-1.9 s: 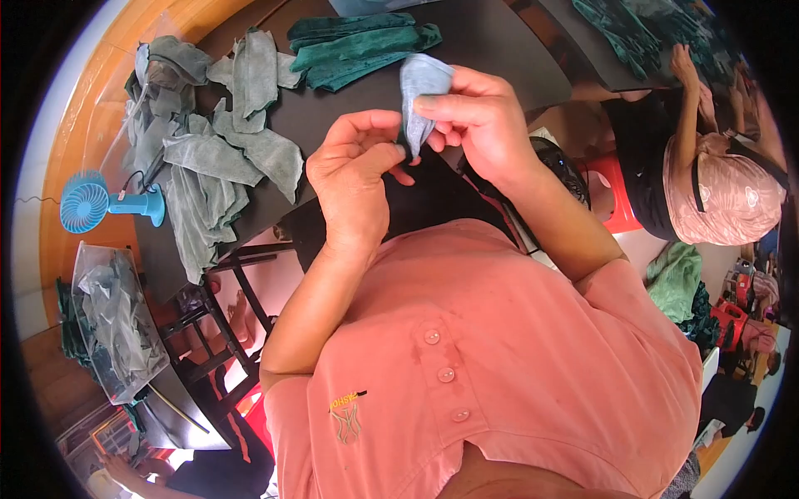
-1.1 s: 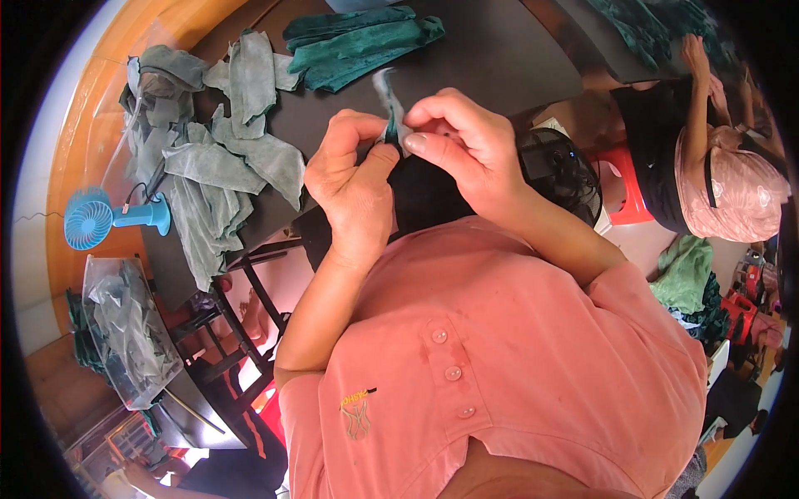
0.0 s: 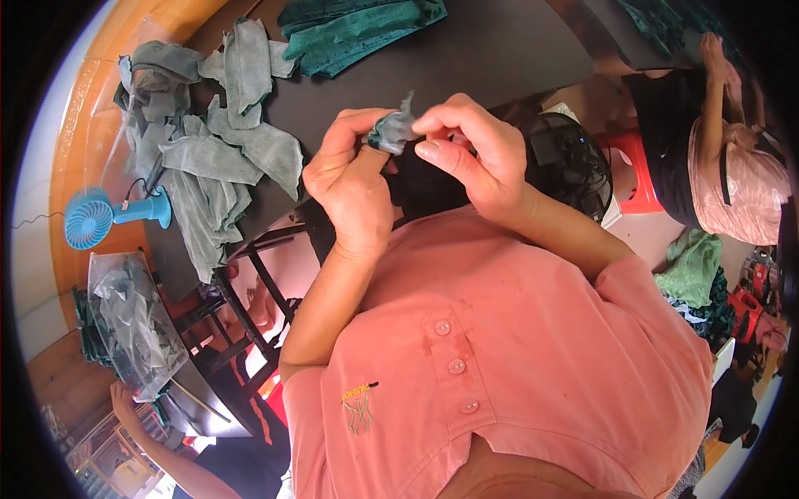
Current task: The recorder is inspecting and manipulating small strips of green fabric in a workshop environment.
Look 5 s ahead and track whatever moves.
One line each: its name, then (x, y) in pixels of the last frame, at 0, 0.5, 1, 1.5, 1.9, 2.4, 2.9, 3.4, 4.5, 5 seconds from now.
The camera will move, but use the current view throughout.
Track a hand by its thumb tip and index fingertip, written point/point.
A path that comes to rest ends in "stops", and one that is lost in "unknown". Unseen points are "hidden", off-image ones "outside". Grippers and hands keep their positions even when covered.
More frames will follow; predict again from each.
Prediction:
green velvet fabric strip with gray backing: (392, 130) (405, 146) (383, 128) (361, 101) (354, 120) (353, 109) (383, 131) (425, 157) (409, 169) (433, 187)
left hand: (388, 138)/(398, 122) (392, 150)/(408, 123) (383, 136)/(385, 120) (359, 113)/(353, 96) (360, 133)/(352, 116) (358, 119)/(346, 109) (394, 133)/(397, 121) (407, 169)/(445, 160) (409, 181)/(407, 159) (428, 198)/(448, 173)
right hand: (425, 151)/(428, 141) (434, 155)/(439, 152) (409, 136)/(418, 129) (377, 127)/(377, 83) (361, 89)/(362, 69) (332, 124)/(349, 99) (356, 79)/(375, 78) (391, 78)/(406, 75) (420, 149)/(415, 147) (419, 131)/(420, 132)

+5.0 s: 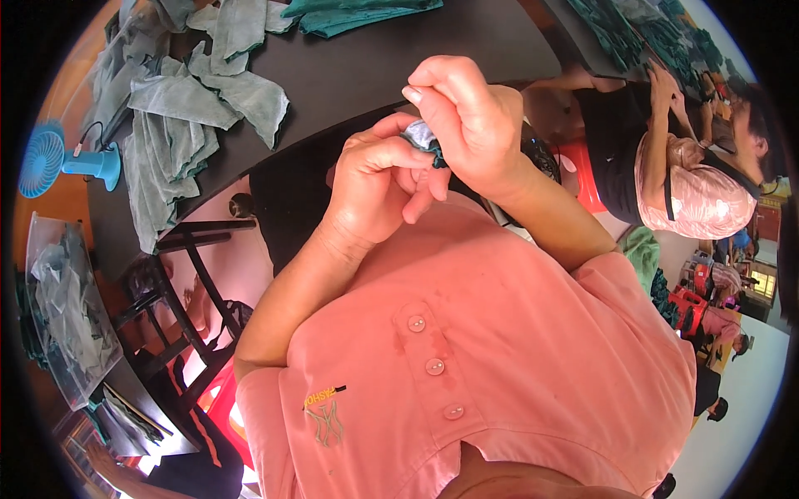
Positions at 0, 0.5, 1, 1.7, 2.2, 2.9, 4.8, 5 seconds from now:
green velvet fabric strip with gray backing: (426, 141) (453, 148) (411, 189) (405, 188) (412, 192) (428, 190) (412, 192) (416, 192)
left hand: (419, 152)/(436, 135) (432, 140)/(453, 159) (382, 159)/(409, 197) (386, 166)/(401, 178) (399, 180)/(402, 165) (395, 167)/(414, 172) (391, 192)/(405, 179) (400, 187)/(407, 173)
right hand: (422, 86)/(428, 83) (445, 92)/(451, 85) (393, 150)/(402, 142) (413, 176)/(401, 167) (416, 159)/(413, 140) (434, 177)/(430, 165) (424, 172)/(407, 154) (430, 171)/(415, 147)

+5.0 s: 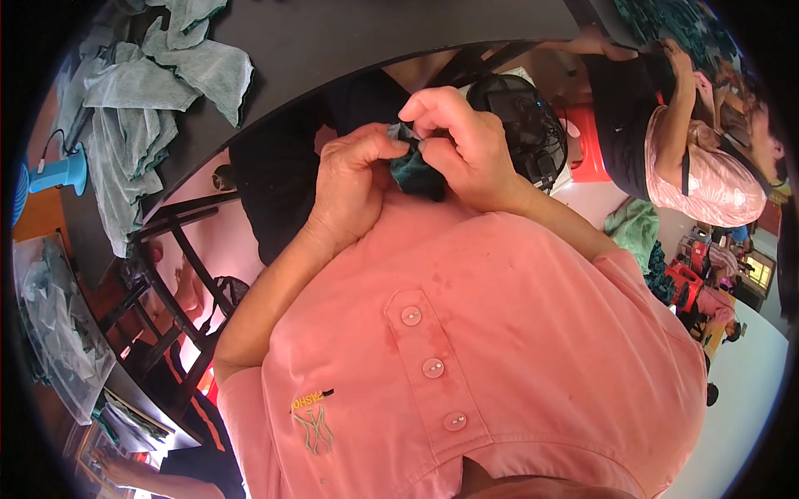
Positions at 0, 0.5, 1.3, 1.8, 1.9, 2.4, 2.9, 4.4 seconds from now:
green velvet fabric strip with gray backing: (413, 163) (421, 155) (412, 148) (409, 148) (379, 139) (364, 124) (373, 132) (520, 19)
left hand: (394, 156)/(402, 141) (399, 141)/(409, 135) (401, 152)/(417, 157) (407, 154)/(417, 232) (341, 145)/(394, 249) (331, 129)/(414, 172) (350, 140)/(414, 144) (307, 173)/(372, 129)
right hand: (430, 139)/(412, 111) (435, 131)/(424, 122) (426, 129)/(418, 117) (305, 157)/(300, 153) (321, 141)/(317, 138) (416, 116)/(432, 97) (422, 128)/(442, 114) outside

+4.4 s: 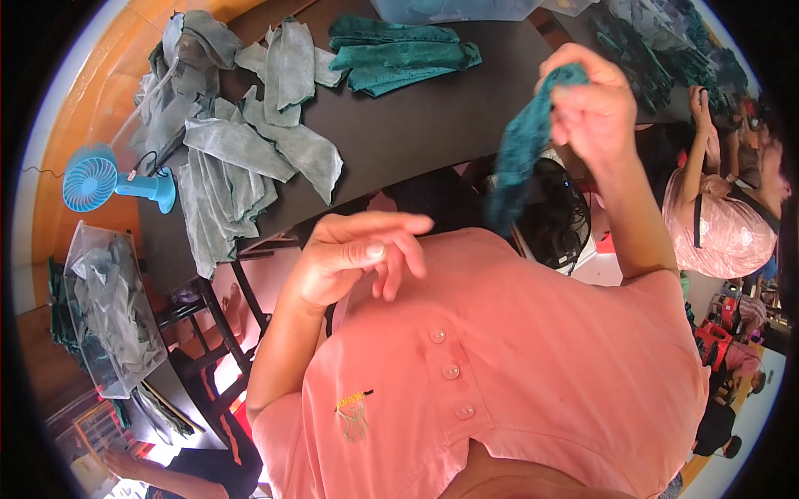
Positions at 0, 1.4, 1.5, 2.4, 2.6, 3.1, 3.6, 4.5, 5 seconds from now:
green velvet fabric strip with gray backing: (524, 140) (492, 109) (487, 107) (473, 113) (445, 148) (444, 186) (444, 205) (453, 194) (451, 200)
left hand: (381, 250)/(423, 223) (454, 176)/(473, 162) (437, 170)/(452, 161) (421, 141)/(410, 115) (437, 155)/(430, 121) (438, 253)/(439, 230) (440, 223)/(439, 188) (438, 200)/(444, 175) (433, 203)/(436, 164)
right hand: (549, 88)/(547, 77) (513, 60)/(524, 52) (518, 61)/(531, 60) (516, 65)/(532, 81) (503, 93)/(520, 106) (450, 230)/(450, 220) (458, 205)/(462, 195) (460, 192)/(465, 182) (458, 184)/(448, 180)

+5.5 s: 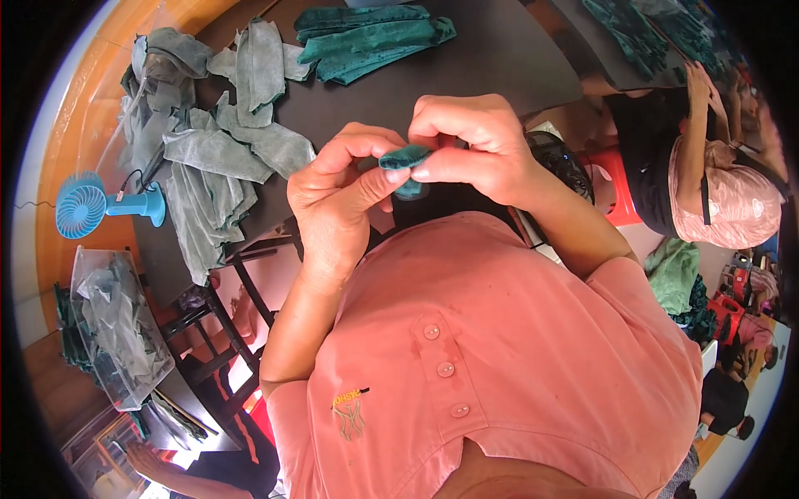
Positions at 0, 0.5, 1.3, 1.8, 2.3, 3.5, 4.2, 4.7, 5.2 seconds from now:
green velvet fabric strip with gray backing: (406, 167) (398, 118) (351, 58) (351, 43) stops
green velvet fabric strip with gray backing: (258, 70) (258, 70) (268, 64) (317, 75) (333, 109) (369, 124) (412, 119) (409, 124) (425, 125)
left hand: (401, 168)/(392, 155) (401, 162)/(397, 140) (266, 81)/(252, 81) (280, 116)/(276, 109) (328, 145)/(320, 147) (351, 136)/(346, 126) (402, 124)/(410, 124) (394, 119)/(403, 122) (429, 126)/(418, 126)
right hand: (424, 172)/(428, 154) (396, 53)/(403, 63) (356, 51)/(363, 30) (330, 109)/(324, 108) (380, 163)/(367, 170) (385, 136)/(390, 131) (427, 127)/(435, 126) (423, 130)/(433, 129) (439, 134)/(452, 135)

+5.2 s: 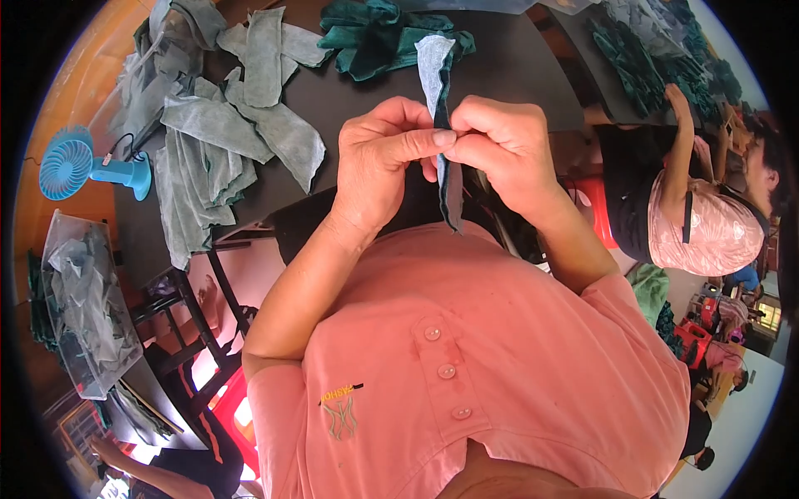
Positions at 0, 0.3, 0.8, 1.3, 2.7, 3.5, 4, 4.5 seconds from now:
green velvet fabric strip with gray backing: (443, 130) (439, 130) (428, 129) (442, 152) (420, 131) (412, 132) (423, 157) (426, 171)
left hand: (448, 131)/(435, 130) (427, 134)/(426, 130) (417, 122)/(426, 116) (413, 144)/(426, 123) (403, 129)/(415, 115) (407, 135)/(414, 121) (421, 156)/(423, 141) (425, 167)/(432, 146)
right hand: (455, 141)/(467, 144) (448, 148)/(451, 147) (435, 141)/(438, 139) (435, 128)/(432, 91) (425, 145)/(439, 141) (441, 150)/(452, 138) (453, 150)/(449, 146) (451, 159)/(453, 158)

